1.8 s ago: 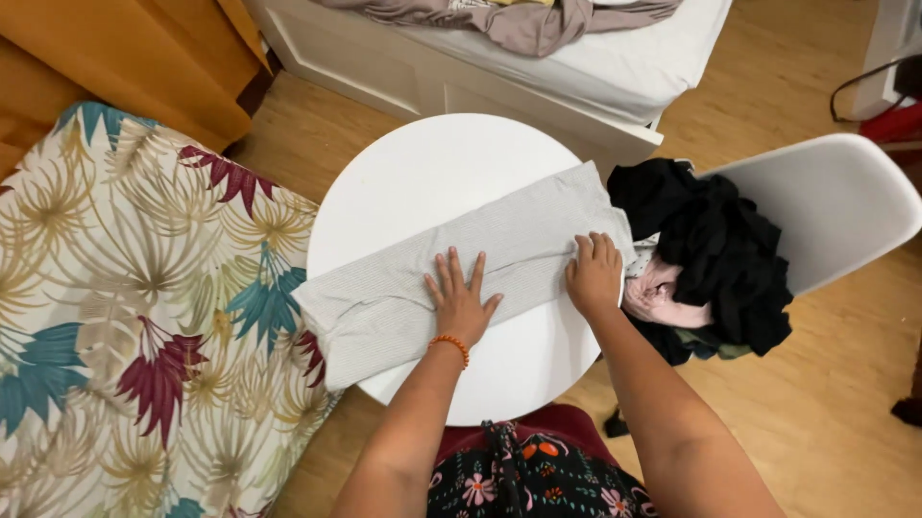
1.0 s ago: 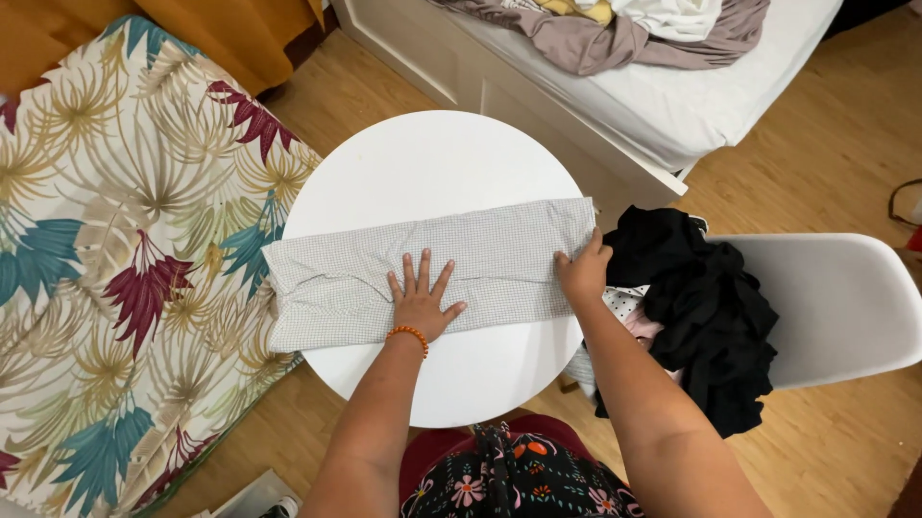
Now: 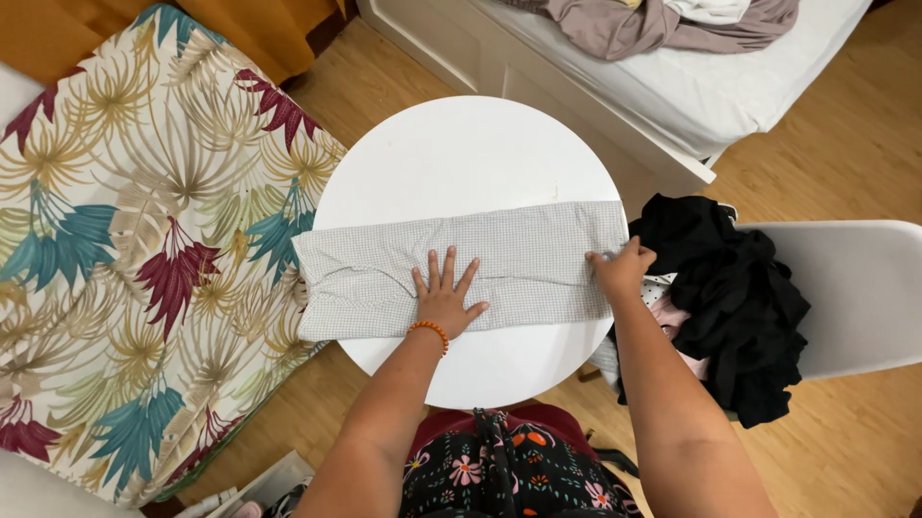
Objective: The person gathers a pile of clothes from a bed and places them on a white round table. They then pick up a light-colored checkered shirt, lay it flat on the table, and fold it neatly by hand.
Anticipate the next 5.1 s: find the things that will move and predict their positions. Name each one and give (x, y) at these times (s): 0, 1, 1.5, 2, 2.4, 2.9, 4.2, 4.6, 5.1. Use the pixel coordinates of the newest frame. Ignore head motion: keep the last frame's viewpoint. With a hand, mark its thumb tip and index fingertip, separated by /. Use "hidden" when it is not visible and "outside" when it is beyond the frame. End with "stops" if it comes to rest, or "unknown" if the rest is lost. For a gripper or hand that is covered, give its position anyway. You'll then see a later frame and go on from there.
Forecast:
light checkered shirt: (464, 270) (452, 272) (398, 287) (398, 288) (412, 289) stops
left hand: (489, 302)/(476, 259) (486, 307)/(475, 260) (440, 277)/(444, 264) (448, 264)/(440, 263) (456, 270)/(457, 280) (454, 269)/(428, 241) (464, 244)/(458, 237) (471, 234)/(467, 217) (482, 289)/(489, 249)
right hand: (589, 253)/(635, 235) (581, 231)/(590, 222) (474, 269)/(486, 250) (493, 291)/(499, 275) (524, 294)/(538, 279) (525, 298)/(536, 280) (467, 326)/(475, 299) (466, 321)/(465, 301) (494, 318)/(499, 284)

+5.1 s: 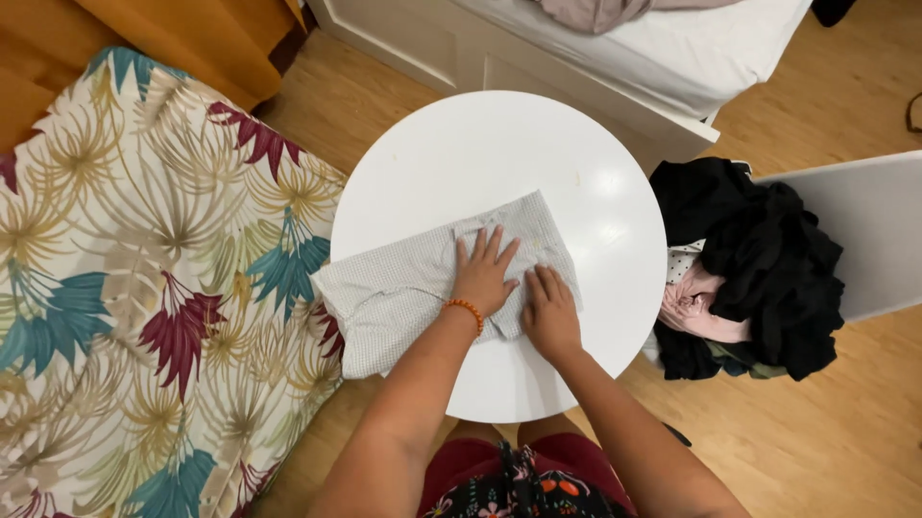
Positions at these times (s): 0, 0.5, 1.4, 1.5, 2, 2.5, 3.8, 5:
light checkered shirt: (444, 288) (442, 301) (439, 280) (439, 280) (439, 280) (442, 282) (485, 303) (486, 303)
left hand: (515, 284)/(516, 242) (557, 213)/(556, 212) (512, 244)/(496, 210) (509, 247)/(494, 215) (505, 244)/(494, 212) (479, 286)/(460, 245) (428, 284)/(457, 275) (440, 308)/(413, 292)
right hand: (531, 311)/(532, 276) (506, 307)/(513, 276) (514, 246)/(520, 210) (513, 246)/(519, 209) (511, 269)/(513, 234) (546, 273)/(568, 242) (480, 333)/(490, 281) (506, 331)/(505, 294)

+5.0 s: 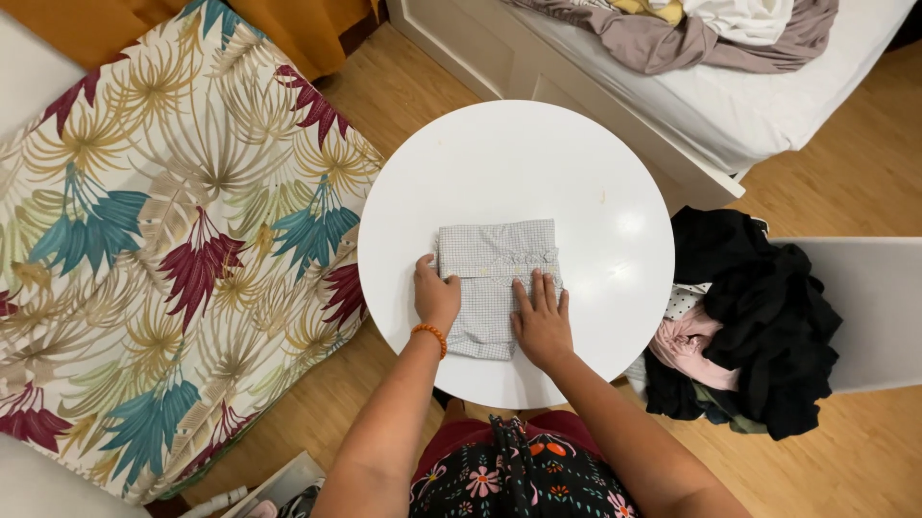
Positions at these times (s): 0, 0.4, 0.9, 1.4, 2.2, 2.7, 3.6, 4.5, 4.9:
light checkered shirt: (497, 286) (488, 283) (488, 283) (488, 283) (488, 283) (488, 283) (520, 294) (536, 265) (521, 274)
left hand: (454, 278)/(432, 259) (482, 280)/(475, 240) (484, 270)/(474, 237) (481, 271)/(470, 237) (481, 255)/(461, 223) (490, 280)/(470, 243) (469, 287)/(461, 263) (498, 276)/(490, 268) (477, 282)/(452, 264)
right hand: (513, 314)/(518, 279) (500, 307)/(503, 271) (484, 281)/(482, 249) (495, 270)/(502, 237) (495, 248)/(506, 215) (500, 295)/(501, 259) (560, 290)/(556, 276) (524, 316)/(522, 287) (582, 306)/(586, 279)

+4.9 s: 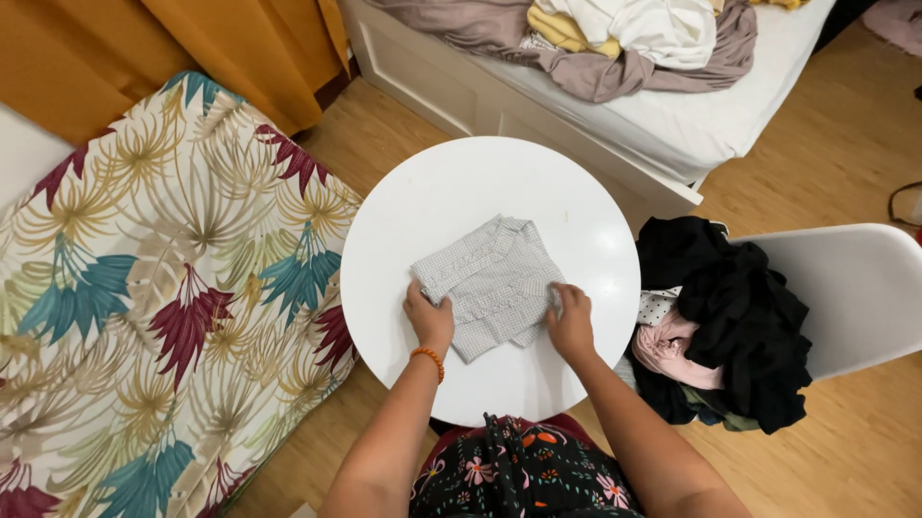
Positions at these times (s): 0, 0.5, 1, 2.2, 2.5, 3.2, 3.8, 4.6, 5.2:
light checkered shirt: (490, 286) (483, 275) (482, 273) (477, 258) (477, 258) (474, 280) (479, 292) (457, 247) (431, 169)
left hand: (447, 298)/(423, 283) (505, 337)/(494, 287) (505, 339)/(498, 286) (473, 294)/(441, 252) (475, 289)/(442, 252) (433, 298)/(403, 279) (449, 311)/(439, 304) (425, 270)/(416, 255) (395, 202)/(369, 173)
right hand: (549, 310)/(551, 284) (534, 291)/(539, 289) (544, 292)/(558, 280) (447, 259)/(446, 228) (463, 244)/(475, 213) (523, 293)/(545, 265) (528, 292)/(530, 283) (502, 252)/(511, 231) (485, 187)/(508, 156)

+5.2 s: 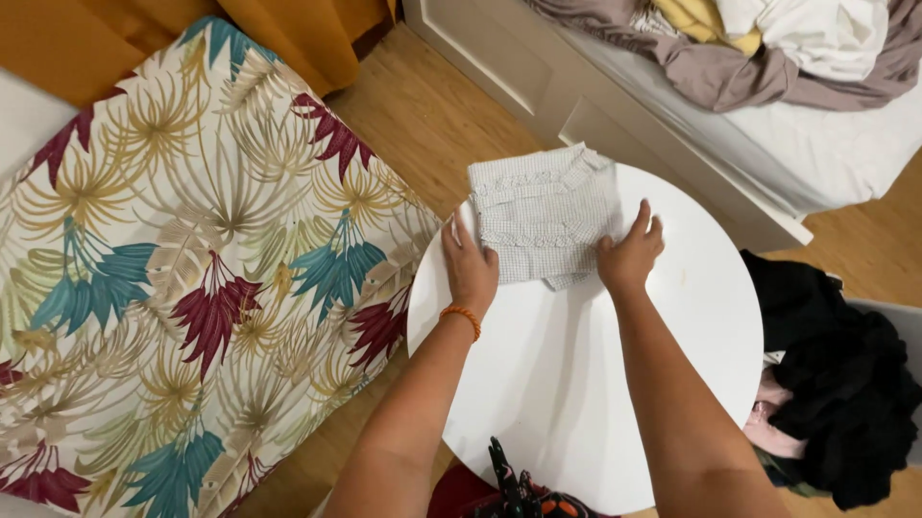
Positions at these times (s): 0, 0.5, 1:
left hand: (493, 250)/(463, 211) (529, 288)/(519, 245) (580, 361)/(567, 311)
right hand: (604, 239)/(638, 202) (531, 271)/(543, 236) (581, 358)/(587, 316)

